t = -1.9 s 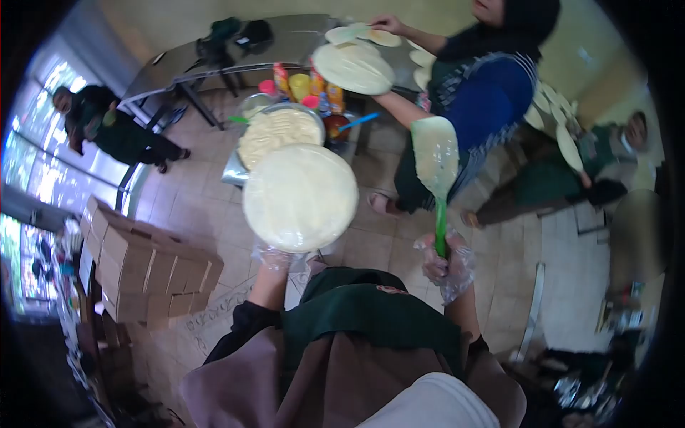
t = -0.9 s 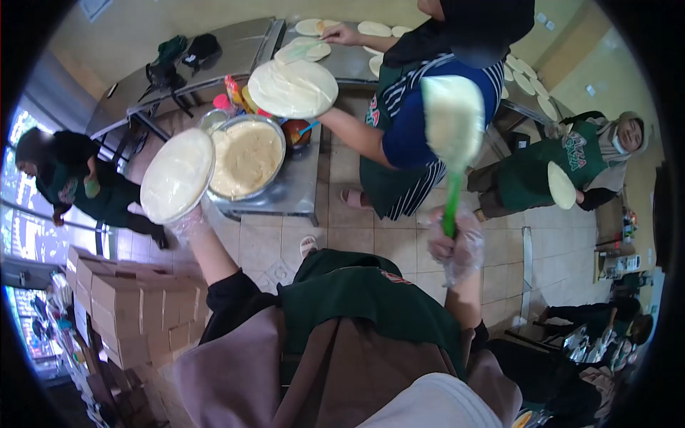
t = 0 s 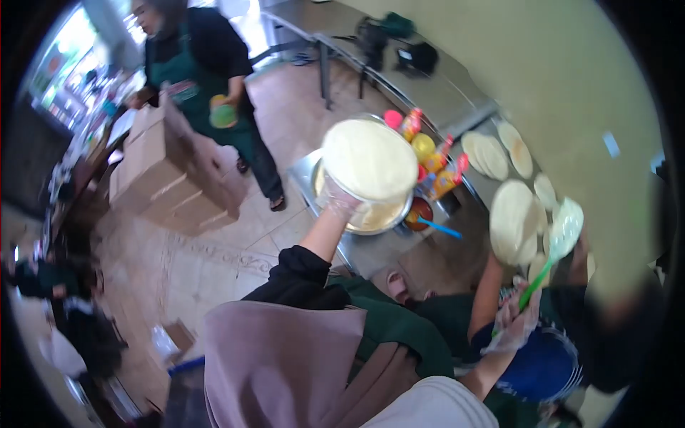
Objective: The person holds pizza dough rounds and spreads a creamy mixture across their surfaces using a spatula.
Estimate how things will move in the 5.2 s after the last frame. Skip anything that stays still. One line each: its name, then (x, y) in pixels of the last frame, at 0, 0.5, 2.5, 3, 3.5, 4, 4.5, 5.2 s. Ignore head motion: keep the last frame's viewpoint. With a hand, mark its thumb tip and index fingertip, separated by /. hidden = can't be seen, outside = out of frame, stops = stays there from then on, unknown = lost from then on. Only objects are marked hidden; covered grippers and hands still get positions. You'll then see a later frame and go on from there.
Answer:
green spatula: (550, 259) (556, 251) (564, 244) (563, 234) (559, 229) (554, 225) (553, 227) (478, 235)
pizza dough round with cream: (369, 159) (382, 208) (503, 205) stops
pizza dough round with cream: (492, 156) (492, 156) (492, 156) (495, 156) (495, 149) (491, 141) (495, 150) (425, 213)
left hand: (331, 155)/(354, 142) (345, 199)/(365, 185) (490, 183)/(486, 188) (491, 158)/(490, 162) (488, 142)/(490, 144) (488, 144)/(488, 139) (489, 146)/(491, 144) (407, 212)/(413, 194)
right hand: (538, 291)/(521, 283) (548, 278)/(533, 271) (549, 252)/(538, 244) (551, 240)/(539, 236) (549, 235)/(536, 232) (544, 233)/(532, 230) (543, 241)/(531, 234) (484, 270)/(473, 272)

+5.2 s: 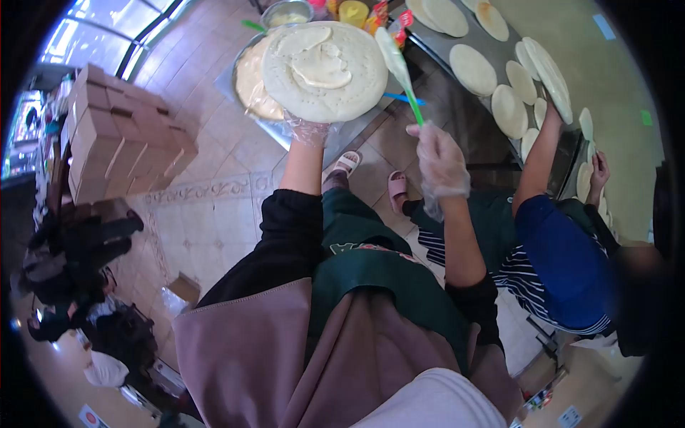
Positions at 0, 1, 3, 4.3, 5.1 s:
green spatula: (406, 82) (273, 90) (267, 48) (230, 32) (200, 69)
pizza dough round with cream: (324, 72) hidden hidden (196, 45) hidden
right hand: (425, 130)/(414, 135) (289, 96)/(298, 101) (279, 70)/(281, 85) (241, 58)/(252, 63) (227, 82)/(234, 79)

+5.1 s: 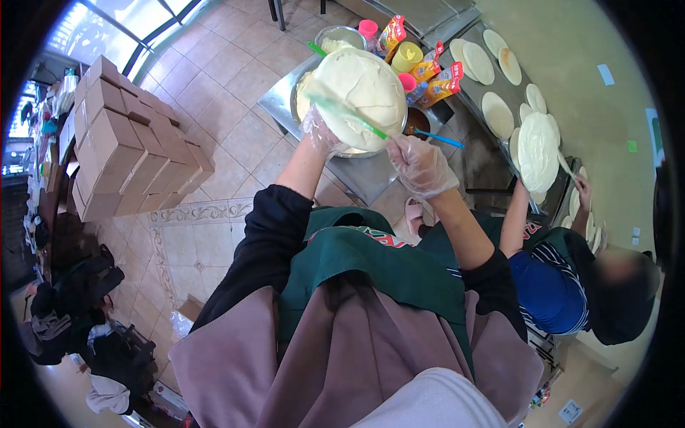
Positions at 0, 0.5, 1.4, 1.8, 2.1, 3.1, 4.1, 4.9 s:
green spatula: (353, 116) (368, 111) (388, 103) (357, 127) (393, 102) (364, 120) (399, 81) (328, 84)
pizza dough round with cream: hidden hidden (337, 75) (338, 79) (329, 71) (319, 66) hidden hidden
right hand: (393, 143)/(394, 140) (404, 142)/(403, 137) (413, 140)/(410, 140) (395, 159)/(394, 159) (419, 143)/(413, 141) (395, 160)/(391, 161) (415, 124)/(406, 128) (356, 116)/(359, 120)

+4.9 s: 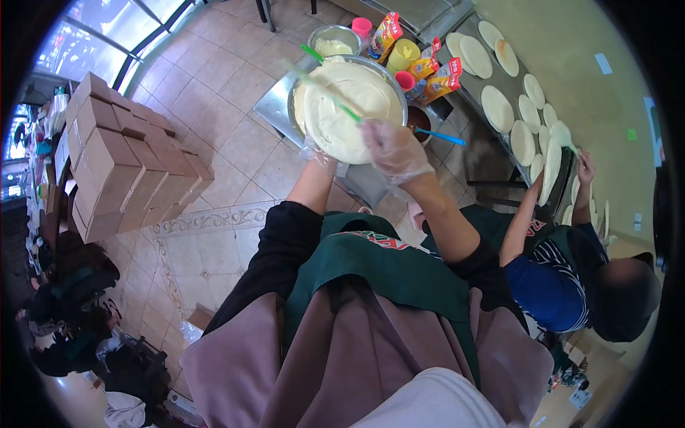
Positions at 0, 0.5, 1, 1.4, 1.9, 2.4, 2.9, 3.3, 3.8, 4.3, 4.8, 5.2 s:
green spatula: (331, 96) (355, 91) (363, 83) (360, 87) (373, 94) (337, 117) (335, 126) (337, 117) (355, 110) (347, 114) (379, 106) (339, 157)
pizza dough round with cream: hidden hidden hidden hidden hidden hidden hidden hidden hidden (349, 123) (345, 120) (338, 110)
right hand: (362, 131)/(364, 133) (378, 129)/(379, 136) (383, 112)/(389, 120) (384, 116)/(387, 122) (398, 123)/(398, 130) (374, 148)/(378, 151) (375, 151)/(377, 154) (375, 142)/(379, 145) (385, 143)/(391, 145) (379, 141)/(384, 147) (402, 139)/(406, 140) (383, 182)/(381, 177)

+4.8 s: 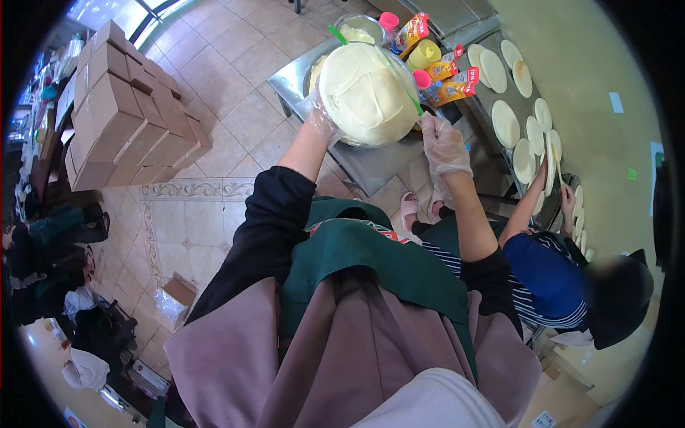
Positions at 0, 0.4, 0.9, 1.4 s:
green spatula: (405, 86) (361, 122) (394, 97) (396, 98)
pizza dough round with cream: (368, 93) (363, 84) (357, 61) (348, 50)
left hand: (330, 64)/(353, 55) (334, 58)/(355, 49) (327, 48)/(354, 35) (308, 47)/(337, 29)
right hand: (422, 119)/(424, 123) (401, 153)/(399, 149) (424, 137)/(422, 136) (420, 145)/(419, 145)

